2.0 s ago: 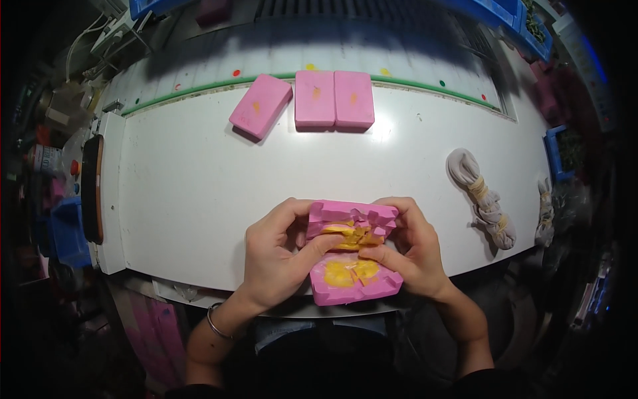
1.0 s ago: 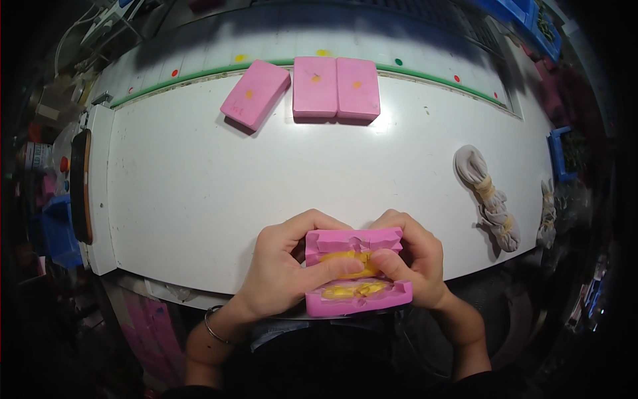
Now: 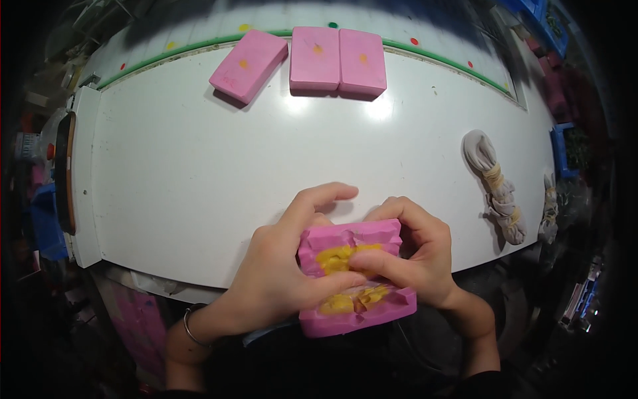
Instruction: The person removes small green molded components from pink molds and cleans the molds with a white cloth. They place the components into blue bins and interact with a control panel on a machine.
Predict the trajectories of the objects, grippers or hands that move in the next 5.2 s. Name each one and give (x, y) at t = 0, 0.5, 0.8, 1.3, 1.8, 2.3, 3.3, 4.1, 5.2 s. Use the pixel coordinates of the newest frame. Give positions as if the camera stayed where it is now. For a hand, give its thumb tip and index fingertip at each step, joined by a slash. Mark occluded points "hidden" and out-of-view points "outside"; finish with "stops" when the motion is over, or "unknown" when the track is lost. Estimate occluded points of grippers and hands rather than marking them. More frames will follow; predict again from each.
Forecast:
pink mold with yellow cavity: (355, 278) (355, 280) (357, 281) (360, 279) (356, 282) (363, 280) (364, 276) (365, 257) (242, 134)
left hand: (362, 280)/(345, 199) (346, 286)/(343, 201) (344, 282)/(338, 201) (345, 271)/(343, 192) (347, 276)/(345, 196) (346, 275)/(347, 195) (358, 275)/(358, 201) (357, 281)/(357, 231) (164, 109)/(281, 103)
right hand: (356, 259)/(361, 230) (372, 270)/(372, 225) (372, 273)/(369, 229) (371, 278)/(365, 228) (367, 277)/(368, 229) (372, 281)/(368, 222) (372, 262)/(367, 227) (382, 260)/(409, 230) unknown

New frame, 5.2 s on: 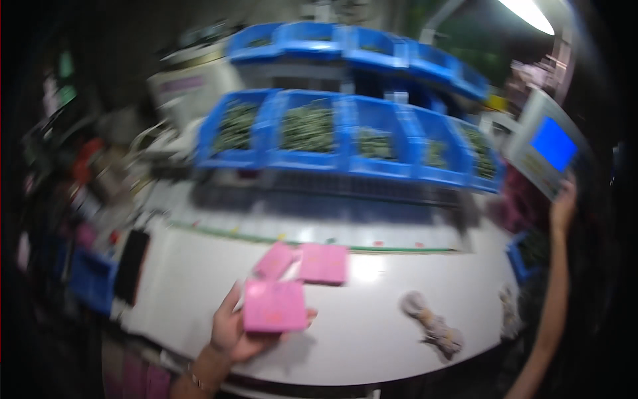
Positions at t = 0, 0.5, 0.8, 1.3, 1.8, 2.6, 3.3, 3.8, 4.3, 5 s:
pink mold with yellow cavity: (274, 305) (163, 193) (176, 187) (166, 183) hidden hidden hidden hidden hidden hidden
small pink mold with green mark: hidden hidden hidden hidden hidden outside outside outside (236, 316) (231, 307)
large pink mold with blue writing: hidden hidden hidden hidden hidden outside (129, 388) (115, 396) (269, 321) (263, 309)
pale pink mold with blue corner writing: hidden hidden hidden hidden hidden (126, 390) (130, 373) (127, 383) (302, 320) (297, 310)
pink mold with green cavity: hidden hidden hidden hidden hidden (126, 381) (132, 356) (143, 363) (332, 318) (334, 314)
left hand: (227, 277)/(288, 286) (175, 203)/(168, 199) (186, 197)/(169, 183) (126, 247)/(116, 228) (88, 372)/(75, 365) outside outside/(112, 381) outside/(91, 380) (264, 345)/(259, 297) (267, 286)/(253, 252)

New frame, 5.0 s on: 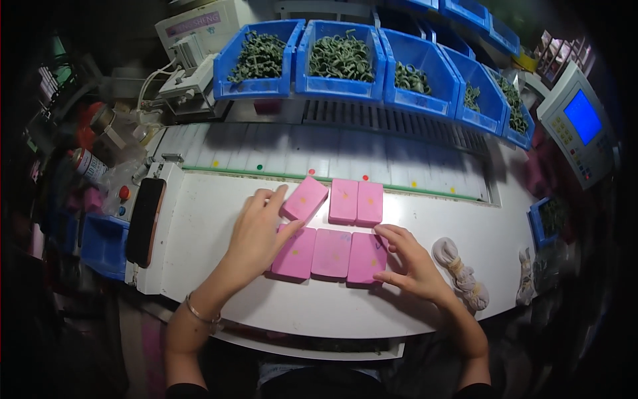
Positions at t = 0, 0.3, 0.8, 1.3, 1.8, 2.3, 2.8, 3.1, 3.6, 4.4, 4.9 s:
small pink mold with orange mark: (304, 200) (319, 204) (315, 200) stops
pink mold with green cavity: (367, 259) (370, 264) (367, 272) (357, 310) (355, 313) (352, 309) (359, 312) (363, 313) (362, 313) (308, 296) (342, 311)
small green molded component: hidden hidden hidden hidden hidden (343, 302) (364, 303) (369, 303) (363, 306) (297, 278) (348, 307)
left hand: (298, 226)/(284, 189) (316, 219)/(305, 194) (358, 285)/(355, 247) (349, 331)/(351, 280) (351, 312)/(348, 277) (339, 311)/(328, 304) (358, 318)/(347, 315) (363, 317)/(355, 318) (355, 320)/(347, 320) (237, 283)/(327, 259) (293, 313)/(338, 242)
right hand: (376, 277)/(378, 230) (378, 251)/(381, 217) (370, 299)/(383, 248) (345, 335)/(361, 316) (360, 321)/(361, 318) (383, 315)/(378, 295) (351, 324)/(367, 324) (357, 323)/(370, 324) (356, 323)/(369, 322) (363, 335)/(350, 332) (375, 261)/(342, 278)

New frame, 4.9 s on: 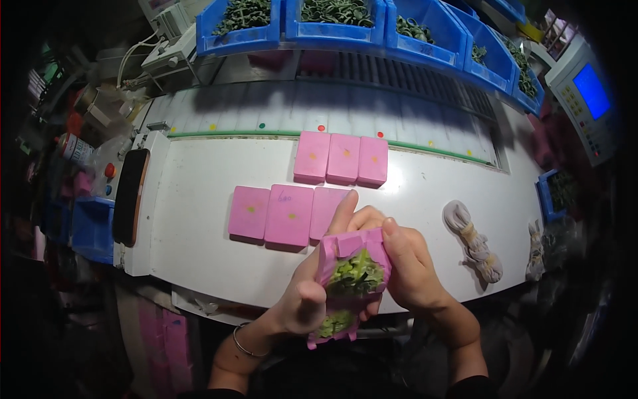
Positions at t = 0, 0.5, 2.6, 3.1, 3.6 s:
pink mold with green cavity: (347, 281) (337, 269) (371, 258) (366, 260) (367, 264)
small green molded component: (355, 275) (345, 262) (428, 230) stops
white cloth bundle with rubber bands: (473, 240) (473, 240) (446, 230) (415, 247) (410, 245)
left hand: (285, 284)/(341, 200) (316, 248)/(353, 219) (364, 219)/(385, 215) stops
right hand: (385, 220)/(346, 242) (373, 266)/(367, 254) (453, 258)/(450, 218) (418, 281)/(399, 244) (426, 283)/(402, 241)

